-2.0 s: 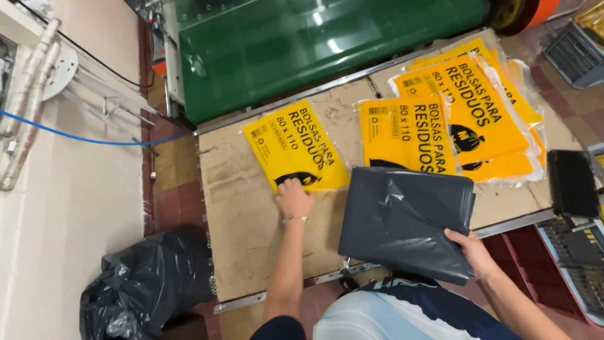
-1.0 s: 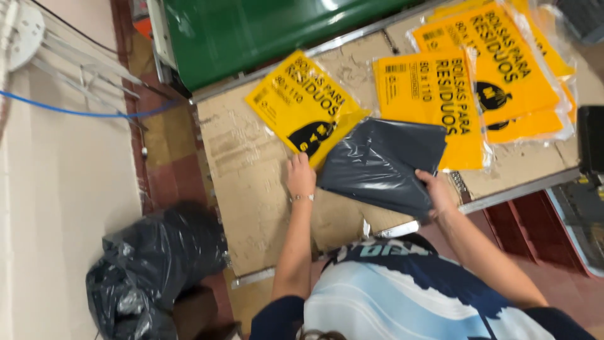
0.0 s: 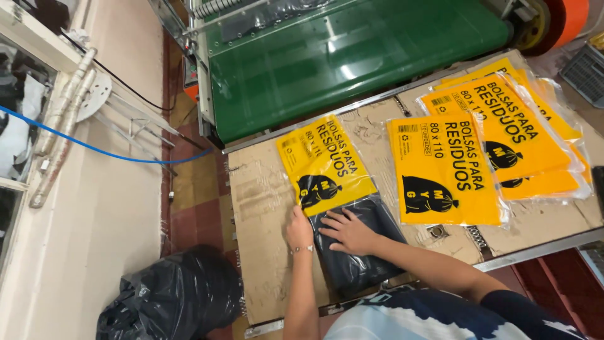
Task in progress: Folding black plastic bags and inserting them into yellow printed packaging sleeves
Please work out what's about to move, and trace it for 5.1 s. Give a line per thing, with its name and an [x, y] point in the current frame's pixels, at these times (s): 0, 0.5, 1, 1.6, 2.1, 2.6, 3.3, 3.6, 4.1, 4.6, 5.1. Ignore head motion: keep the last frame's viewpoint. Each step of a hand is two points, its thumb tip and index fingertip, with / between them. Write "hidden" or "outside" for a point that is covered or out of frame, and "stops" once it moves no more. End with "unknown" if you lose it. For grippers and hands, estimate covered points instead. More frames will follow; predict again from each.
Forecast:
black plastic bag: [359, 242] [360, 237] [382, 278] hidden hidden hidden hidden hidden hidden hidden hidden
yellow printed sleeve: [324, 165] [317, 174] [358, 224] [351, 200] [345, 208] [476, 225] outside outside stops
yellow printed sleeve: [444, 170] [444, 170] [444, 170] [444, 170] [444, 170] [444, 170] [475, 168] [443, 167] [472, 137] [490, 136] [490, 136]
left hand: [300, 214]/[299, 212] [305, 228]/[302, 217] [335, 285]/[332, 266] [335, 254]/[312, 241] [342, 238]/[335, 238] [517, 252]/[495, 219] [530, 234]/[515, 220] [482, 215]/[456, 189] [528, 162]/[503, 144] [484, 186]/[479, 176] [350, 265]/[347, 258]
right hand: [329, 247]/[319, 230] [371, 184]/[376, 186] [416, 251]/[418, 251] [412, 228]/[416, 228] [381, 219]/[381, 220] outside/[597, 243] outside outside outside [534, 263]/[562, 274] [411, 209]/[414, 189]

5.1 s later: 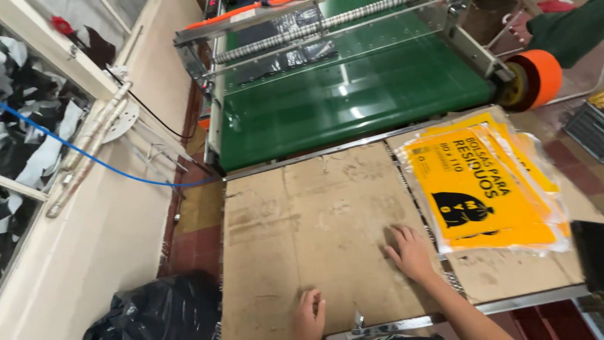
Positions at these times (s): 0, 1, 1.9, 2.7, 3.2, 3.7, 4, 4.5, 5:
black plastic bag: [281, 45] [281, 45] [281, 45] [303, 217] [315, 236] [327, 232] [328, 229] [329, 236] [340, 231]
left hand: [322, 297]/[321, 291] [303, 228]/[303, 228] [291, 160]/[298, 159] outside [230, 170]/[229, 179] [258, 296]/[253, 314] [262, 305]/[247, 319] [283, 272]/[268, 265] [340, 214]/[324, 192]
right hand: [384, 247]/[389, 228] [378, 254]/[386, 233] [388, 252]/[391, 238] [403, 246]/[406, 234] [430, 228]/[427, 233] [426, 255]/[433, 263] [432, 263]/[436, 272] [417, 281]/[425, 273] [361, 185]/[360, 169]

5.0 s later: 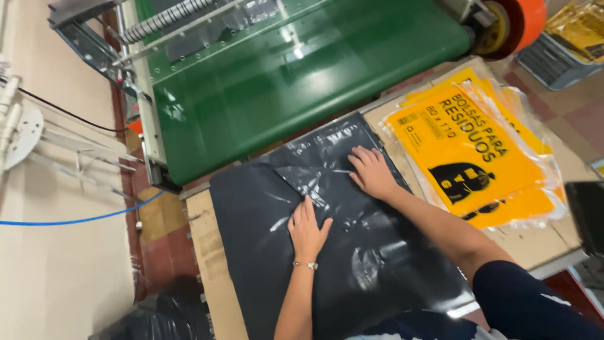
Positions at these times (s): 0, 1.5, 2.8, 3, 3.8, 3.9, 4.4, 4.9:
black plastic bag: [335, 241] [332, 256] [331, 271] [330, 285] [331, 289] [335, 286] [331, 282] [362, 308]
left hand: [331, 221]/[308, 199] [246, 243]/[236, 231] [212, 289]/[217, 286] outside/[252, 339] [312, 320]/[285, 303] [329, 285]/[306, 264] [302, 311]/[280, 287] outside/[348, 339]
right hand: [349, 182]/[345, 164] [389, 177]/[381, 170] [422, 201]/[419, 199] [437, 269]/[435, 265] [397, 298]/[390, 263] [360, 279]/[355, 250] [364, 256]/[365, 231] outside

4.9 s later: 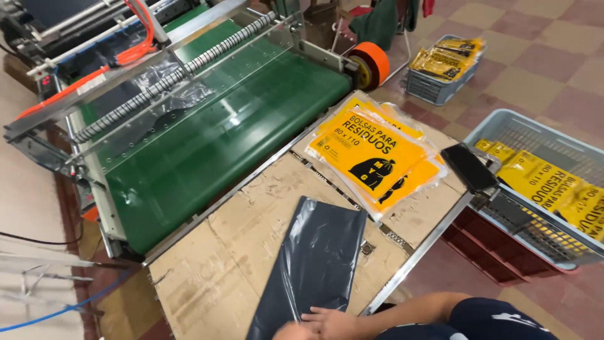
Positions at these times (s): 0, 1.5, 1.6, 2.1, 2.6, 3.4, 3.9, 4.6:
yellow printed sleeve: [370, 151] [370, 151] [370, 151] [366, 152] [365, 151] [270, 194] [289, 224] [281, 215]
black plastic bag: [310, 274] [346, 239] [367, 246] [390, 236] [392, 234] [358, 218] [394, 255] [369, 264]
left hand: [325, 325]/[319, 324] [363, 206]/[350, 213] [375, 188]/[370, 193] [390, 178]/[385, 182] [379, 169]/[377, 175] [256, 224]/[262, 225] [287, 271]/[279, 262] [285, 275]/[281, 273]
right hand: [312, 335]/[306, 334] [378, 231]/[368, 213] [389, 234]/[380, 225] [412, 233]/[404, 228] [414, 228]/[411, 224] [377, 220]/[374, 218] [416, 258]/[418, 245] [386, 268]/[389, 260]

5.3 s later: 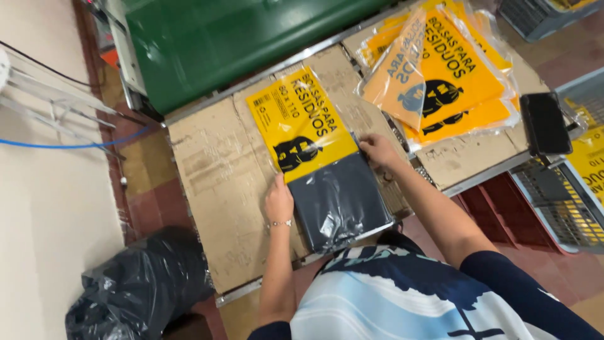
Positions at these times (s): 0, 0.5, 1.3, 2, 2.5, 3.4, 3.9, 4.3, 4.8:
yellow printed sleeve: [300, 125] [297, 125] [327, 167] [327, 151] [348, 178] outside outside stops
black plastic bag: [338, 200] [338, 200] [350, 228] hidden hidden hidden hidden hidden hidden
left hand: [284, 186]/[281, 175] [283, 188]/[280, 174] [302, 233]/[303, 217] [308, 186]/[292, 185] [365, 220]/[364, 217] [420, 208]/[417, 210] [392, 195]/[391, 192] [348, 195]/[346, 189] [276, 195]/[274, 194]
right hand: [357, 145]/[359, 140] [351, 144]/[355, 148] [381, 196]/[388, 202] [357, 211]/[355, 223] [377, 188]/[367, 192] outside [548, 152]/[535, 163] [416, 160]/[405, 156] [368, 182]/[369, 156]

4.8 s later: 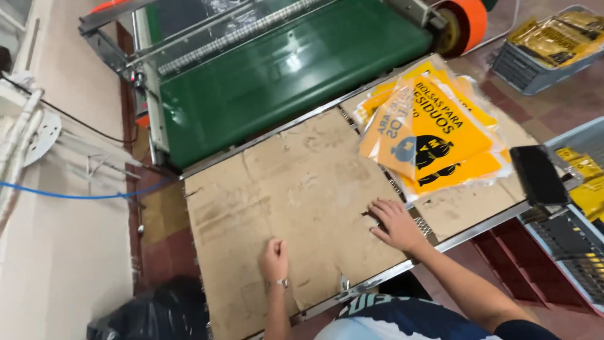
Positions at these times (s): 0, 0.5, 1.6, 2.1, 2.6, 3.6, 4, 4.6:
black plastic bag: [203, 19] [203, 19] [267, 183] [287, 187] [299, 183] [304, 210] [300, 200] [294, 199]
left hand: [282, 242]/[281, 241] [269, 160]/[270, 167] unknown
right hand: [369, 230]/[369, 205] [364, 232]/[366, 209] [381, 193]/[381, 179] [379, 157]/[377, 158] [401, 211]/[408, 218] [406, 212]/[407, 213] [411, 208]/[411, 206] [356, 247]/[351, 229]

